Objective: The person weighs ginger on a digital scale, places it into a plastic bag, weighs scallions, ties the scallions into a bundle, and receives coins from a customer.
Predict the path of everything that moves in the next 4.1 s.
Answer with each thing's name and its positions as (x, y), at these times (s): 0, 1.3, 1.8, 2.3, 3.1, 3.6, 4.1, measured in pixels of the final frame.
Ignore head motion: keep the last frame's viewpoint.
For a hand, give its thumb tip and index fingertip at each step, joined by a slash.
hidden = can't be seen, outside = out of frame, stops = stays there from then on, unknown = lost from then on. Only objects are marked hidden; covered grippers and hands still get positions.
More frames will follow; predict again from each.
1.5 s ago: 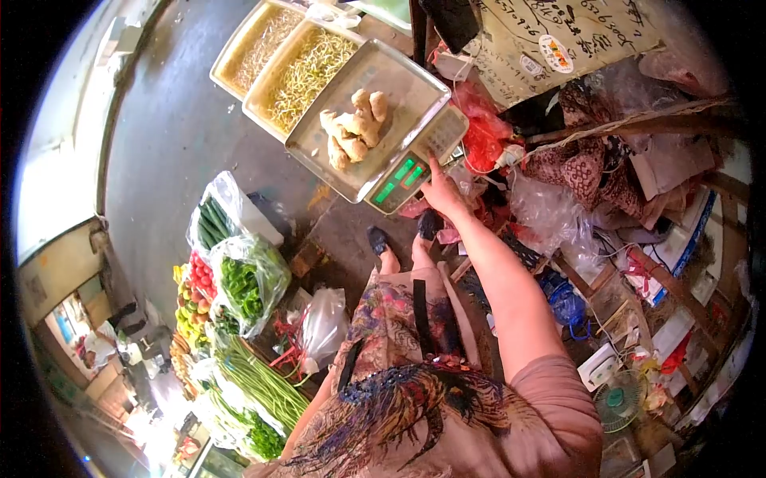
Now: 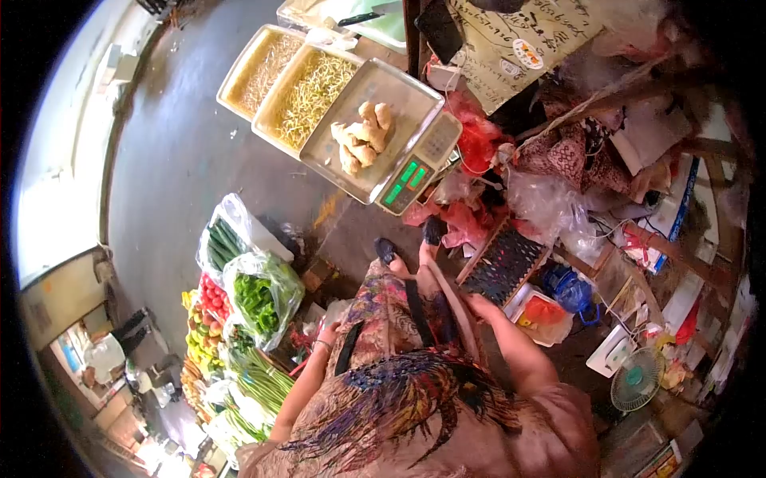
clear plastic bag: hidden hidden hidden hidden hidden (466, 213) (453, 184)
left hand: (342, 328)/(342, 321) (396, 300)/(403, 297) (441, 294)/(443, 289) (452, 295)/(451, 287) (413, 261)/(409, 252) (441, 273)/(434, 265) (448, 270)/(448, 261)
right hand: (461, 294)/(459, 302) (398, 301)/(394, 300) (438, 270)/(434, 271) (417, 264)/(415, 262) (382, 249)/(373, 246) (416, 254)/(410, 252) (464, 192)/(459, 185)

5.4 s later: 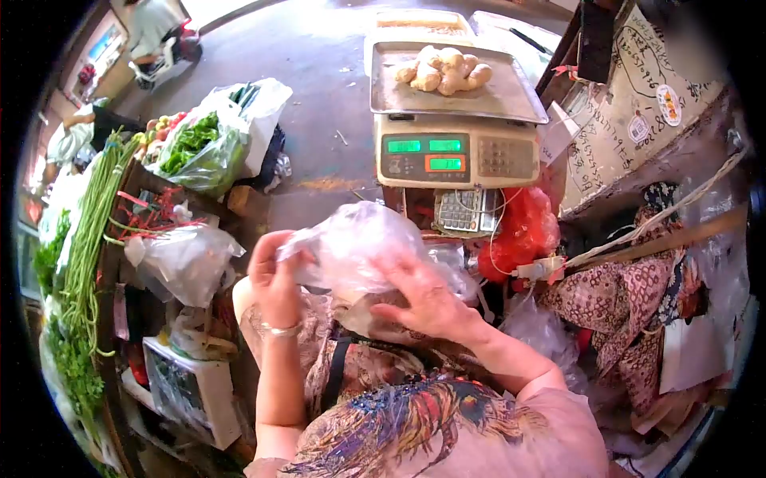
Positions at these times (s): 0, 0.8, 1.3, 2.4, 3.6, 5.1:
ginger root: (443, 72) (443, 72) (434, 70) (444, 80) (444, 80) (425, 77)
clear plastic bag: (353, 247) (311, 214) (307, 204) (294, 218) (291, 216) (236, 255)
left hand: (295, 248)/(296, 237) (265, 244)/(266, 248) (263, 235)/(266, 237) (258, 240)/(263, 241) (248, 244)/(255, 246) (240, 246)/(250, 245)
right hand: (381, 308)/(376, 259) (450, 126)/(468, 71) (422, 96)/(434, 46) (305, 252)/(292, 220) (319, 240)/(317, 225) (428, 107)/(439, 57)

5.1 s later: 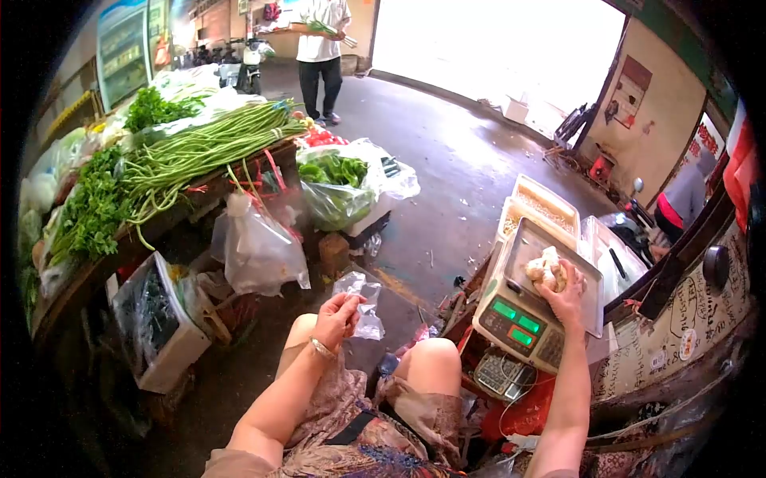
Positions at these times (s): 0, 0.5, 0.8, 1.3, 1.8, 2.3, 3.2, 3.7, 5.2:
ginger root: (547, 270) (549, 277) (563, 275) (547, 288) (378, 361) (378, 354) (417, 410) (400, 376) (378, 378)
clear plastic bag: (359, 305) (380, 307) (382, 307) (389, 318) (367, 325) (365, 354) (417, 405) (396, 371) (378, 374)
left hand: (356, 297)/(363, 302) (364, 301)/(370, 304) (366, 301)/(372, 304) (361, 294)/(377, 297) (306, 313)/(329, 305) (315, 338)/(341, 315) (409, 392)/(416, 376) (373, 341)/(376, 341) (373, 355)/(373, 356)
right hand: (539, 293)/(564, 261) (544, 291)/(561, 273) (569, 291)/(577, 273) (567, 305)/(564, 275) (399, 385)/(398, 346) (397, 375)/(413, 334) (424, 379)/(425, 367) (512, 358)/(519, 339) (536, 379)/(553, 356)

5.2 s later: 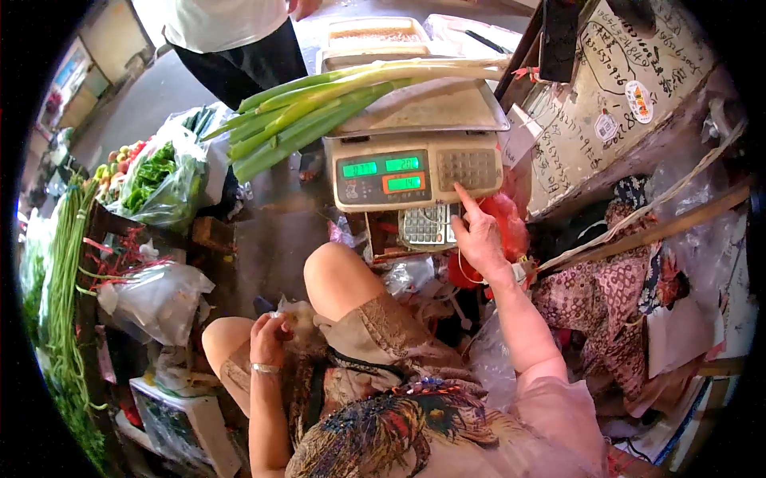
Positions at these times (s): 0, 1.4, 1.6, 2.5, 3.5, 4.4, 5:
ginger root: (302, 331) (304, 313) (301, 317) (303, 324) (303, 319) hidden hidden
clear plastic bag: (299, 327) (303, 304) (299, 310) (300, 318) (300, 314) hidden hidden
bunch of scallions: (349, 96) (322, 117) (323, 114) (315, 119) (312, 121) (322, 128) (203, 240)
left hand: (279, 316)/(281, 315) (301, 311)/(303, 313) (300, 315)/(300, 317) (294, 316)/(296, 318) (297, 313)/(298, 316) (297, 311)/(299, 314) (287, 310)/(289, 311)
right hand: (457, 221)/(460, 182) (375, 97)/(355, 89) (383, 100)/(351, 75) (414, 110)/(368, 69) (403, 106)/(363, 70) (393, 96)/(369, 81) (276, 269)/(276, 252)

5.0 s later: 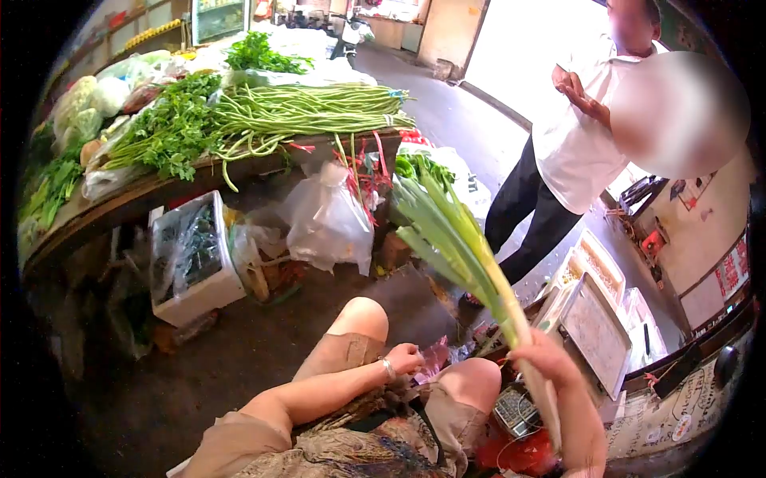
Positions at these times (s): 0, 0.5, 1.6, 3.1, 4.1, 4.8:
bunch of scallions: (500, 296) (491, 341) (485, 345) (489, 341) (488, 341) (492, 336)
left hand: (424, 361)/(421, 361) (423, 358)/(419, 362) (422, 364)/(418, 365) (420, 362)/(418, 364) (419, 362)/(413, 365) (538, 258)/(531, 262)
right hand: (511, 355)/(506, 345) (479, 392)/(484, 385) (476, 394)/(481, 383) (478, 395)/(484, 383) (478, 395)/(487, 381) (486, 395)/(492, 384)

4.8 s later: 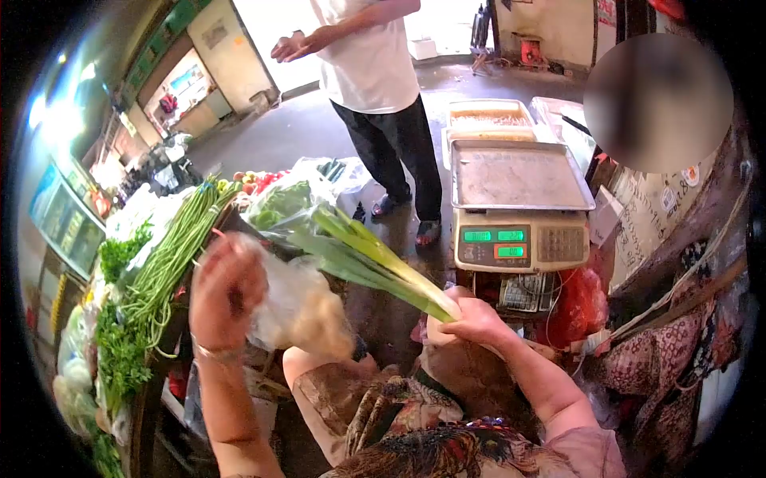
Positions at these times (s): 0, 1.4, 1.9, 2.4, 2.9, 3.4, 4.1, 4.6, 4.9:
ginger root: (321, 323) (482, 160) stops
clear plastic bag: (302, 306) (476, 157) stops
bunch of scallions: (401, 281) (382, 282) (328, 343) (282, 380) (286, 378) (284, 380) (308, 375) (340, 361) (345, 376)
red plastic tie strip: hidden hidden hidden hidden (262, 273) (273, 275) (295, 345) (342, 397) (350, 341)
left hand: (250, 251)/(253, 258) (454, 312)/(478, 268) (370, 343)/(357, 286) (292, 397)/(285, 378) (288, 393)/(282, 381) (287, 398)/(279, 382) (311, 402)/(307, 368) (343, 383)/(345, 358) (370, 378)/(370, 360)
right hand: (444, 329)/(448, 312) (443, 329)/(442, 305) (374, 347)/(374, 328) (322, 322)/(316, 316) (300, 275)/(298, 273) (295, 280)/(298, 279) (331, 351)/(325, 343) (386, 397)/(386, 396) (370, 364)/(368, 362)

